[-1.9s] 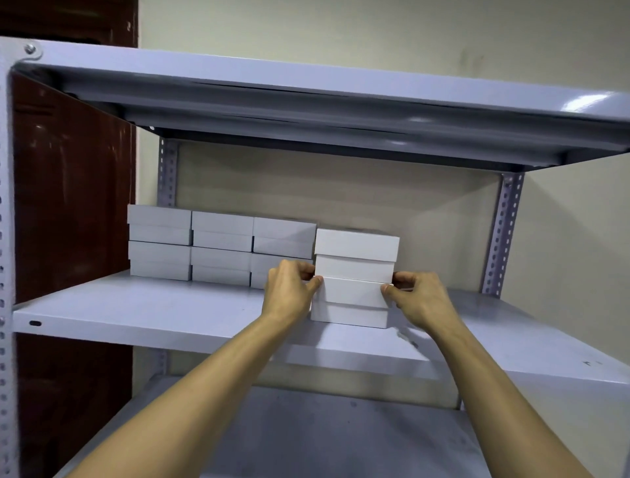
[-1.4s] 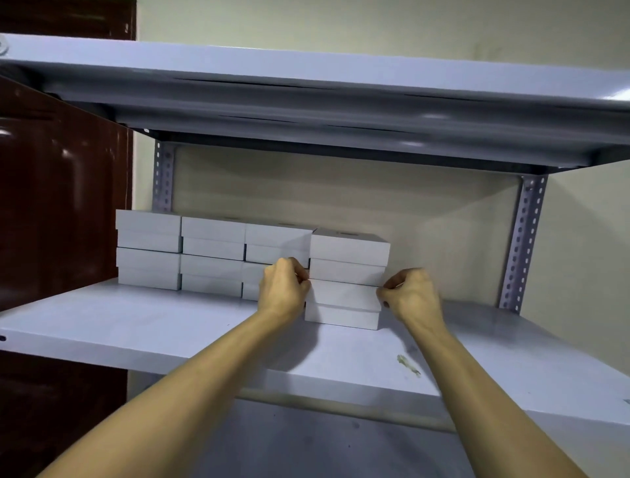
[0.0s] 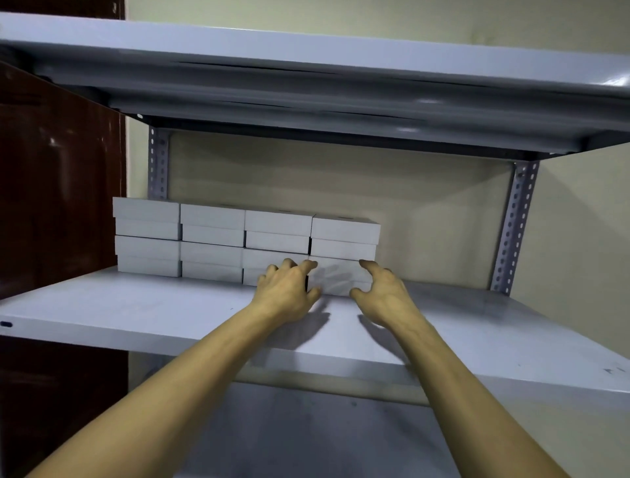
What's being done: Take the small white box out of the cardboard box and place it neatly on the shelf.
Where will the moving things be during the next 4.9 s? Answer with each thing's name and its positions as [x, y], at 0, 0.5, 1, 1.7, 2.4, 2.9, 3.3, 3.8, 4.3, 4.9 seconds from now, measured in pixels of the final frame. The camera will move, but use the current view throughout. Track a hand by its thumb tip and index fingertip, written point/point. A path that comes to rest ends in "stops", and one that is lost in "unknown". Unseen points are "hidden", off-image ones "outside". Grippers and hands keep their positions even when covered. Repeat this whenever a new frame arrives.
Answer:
left hand: [319, 285]/[314, 258] [308, 305]/[306, 278] [285, 356]/[285, 325] outside outside unknown
right hand: [354, 288]/[363, 258] [350, 312]/[357, 278] [329, 356]/[335, 314] outside/[231, 457] outside outside outside outside outside outside

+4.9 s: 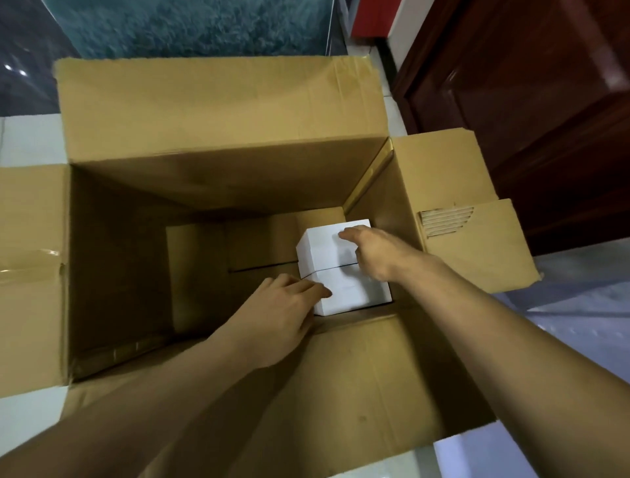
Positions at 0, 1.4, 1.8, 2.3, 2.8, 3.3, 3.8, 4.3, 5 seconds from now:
small white box: [348, 290] [310, 282] [273, 283] [253, 270] [228, 254] [194, 225] hidden hidden hidden
small white box: [332, 245] [325, 229] [319, 236] [316, 237] [335, 236] [415, 228] hidden hidden hidden
left hand: [317, 307]/[334, 280] [274, 300]/[302, 249] [254, 307]/[263, 253] [248, 302]/[237, 248] [234, 301]/[192, 233] [225, 303]/[121, 191] unknown
right hand: [363, 256]/[341, 229] [335, 239]/[336, 199] [325, 258]/[330, 208] [325, 265]/[330, 208] [346, 271]/[367, 195] [412, 283]/[507, 161] unknown

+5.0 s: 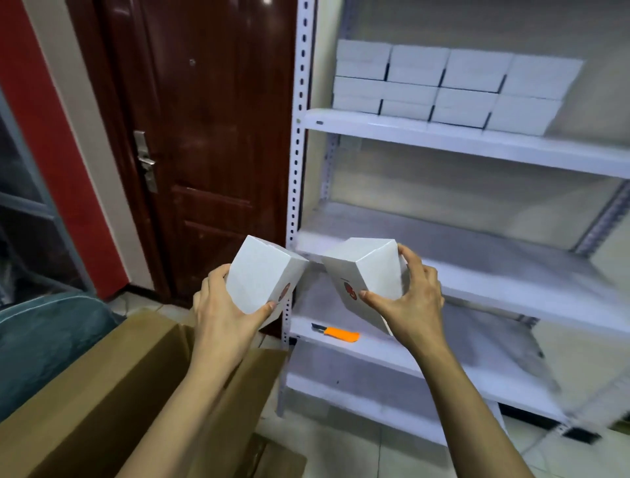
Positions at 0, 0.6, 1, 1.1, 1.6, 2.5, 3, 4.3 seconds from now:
small white box: [265, 280] [451, 257] [588, 225] [626, 206] outside outside outside outside
small white box: [365, 280] [582, 274] outside outside outside outside outside outside
left hand: [275, 302]/[237, 266] [465, 283]/[419, 238] [601, 251]/[540, 200] outside/[573, 184] outside outside outside outside
right hand: [365, 292]/[403, 245] [580, 287]/outside outside outside outside outside outside outside

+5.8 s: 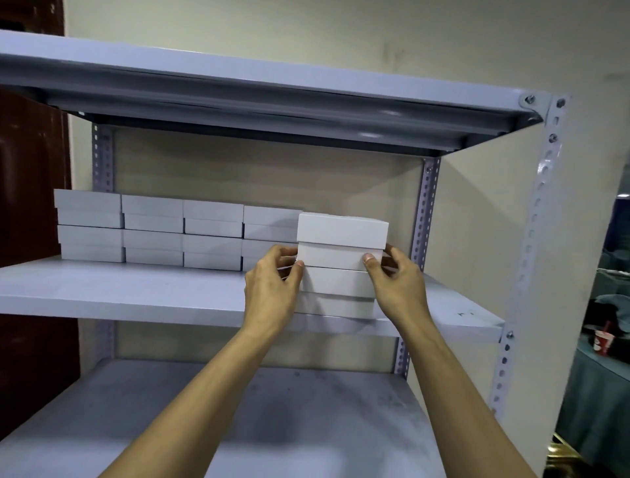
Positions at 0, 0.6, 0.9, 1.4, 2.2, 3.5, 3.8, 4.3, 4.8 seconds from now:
small white box: [336, 293] [335, 290] [339, 281] [334, 269] [329, 260] stops
small white box: [341, 241] [340, 240] [344, 237] [339, 233] [332, 228] [325, 233] [325, 233] [325, 233] hidden
left hand: [297, 258]/[298, 253] [299, 256]/[299, 256] [308, 254]/[309, 253] [303, 247]/[303, 246] [300, 260]/[301, 252] [262, 261]/[267, 251] [220, 277]/[228, 265] [117, 349]/[125, 327] outside
right hand: [368, 255]/[371, 249] [374, 267]/[380, 262] [374, 260]/[378, 259] [366, 254]/[367, 260] [357, 255]/[362, 251] [289, 262]/[288, 246] [249, 271]/[244, 255] [152, 330]/[140, 316] outside/[12, 472]

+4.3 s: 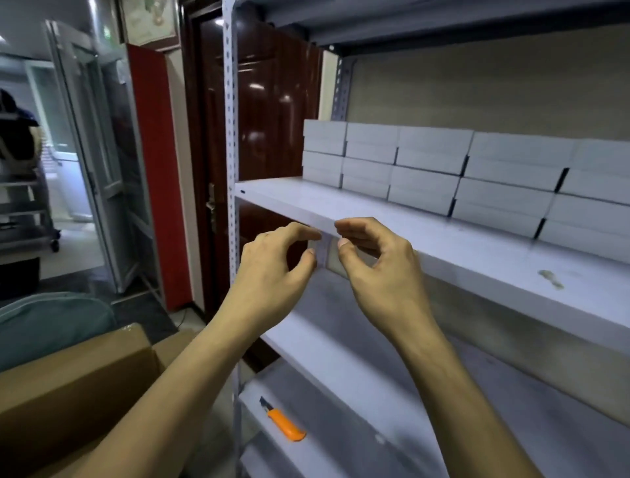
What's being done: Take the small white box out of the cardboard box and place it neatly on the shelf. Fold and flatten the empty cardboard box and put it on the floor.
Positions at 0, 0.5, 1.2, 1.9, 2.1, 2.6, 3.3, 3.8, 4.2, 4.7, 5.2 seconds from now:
large brown cardboard box: [84, 409] [84, 409] [84, 409] [84, 409] [84, 409] [84, 409] [36, 376] [25, 361] [27, 375] [51, 413] [53, 411]
left hand: [312, 246]/[322, 230] [220, 319]/[230, 301] [55, 414]/[72, 394] [29, 445]/[32, 425] [63, 459]/[53, 438] outside outside outside outside outside/[41, 468] outside
right hand: [341, 239]/[335, 223] [255, 318]/[247, 305] [135, 379]/[128, 366] [124, 394]/[117, 386] [128, 401]/[121, 396] [122, 464]/[116, 430] [151, 450]/[136, 429] [150, 390]/[126, 378] [138, 396]/[120, 387] [132, 384]/[118, 377] [125, 377]/[121, 361]

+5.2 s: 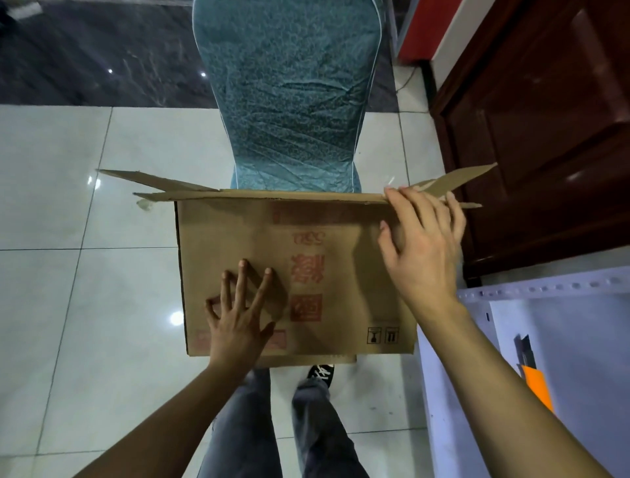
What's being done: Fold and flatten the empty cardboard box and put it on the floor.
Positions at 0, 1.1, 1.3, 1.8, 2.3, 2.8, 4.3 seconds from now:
large brown cardboard box: [300, 271] [301, 270] [300, 270] [302, 262] [307, 206] [304, 182] [312, 216]
left hand: [280, 326]/[265, 273] [275, 334]/[262, 278] [274, 330]/[258, 273] [258, 346]/[259, 292] [258, 286]/[250, 248] [230, 271]/[222, 210] [207, 135]/[184, 106]
right hand: [391, 222]/[395, 189] [367, 368]/[403, 308] [367, 361]/[402, 308] [369, 353]/[407, 305] [383, 295]/[418, 253] [379, 274]/[393, 232] [417, 164]/[458, 122]

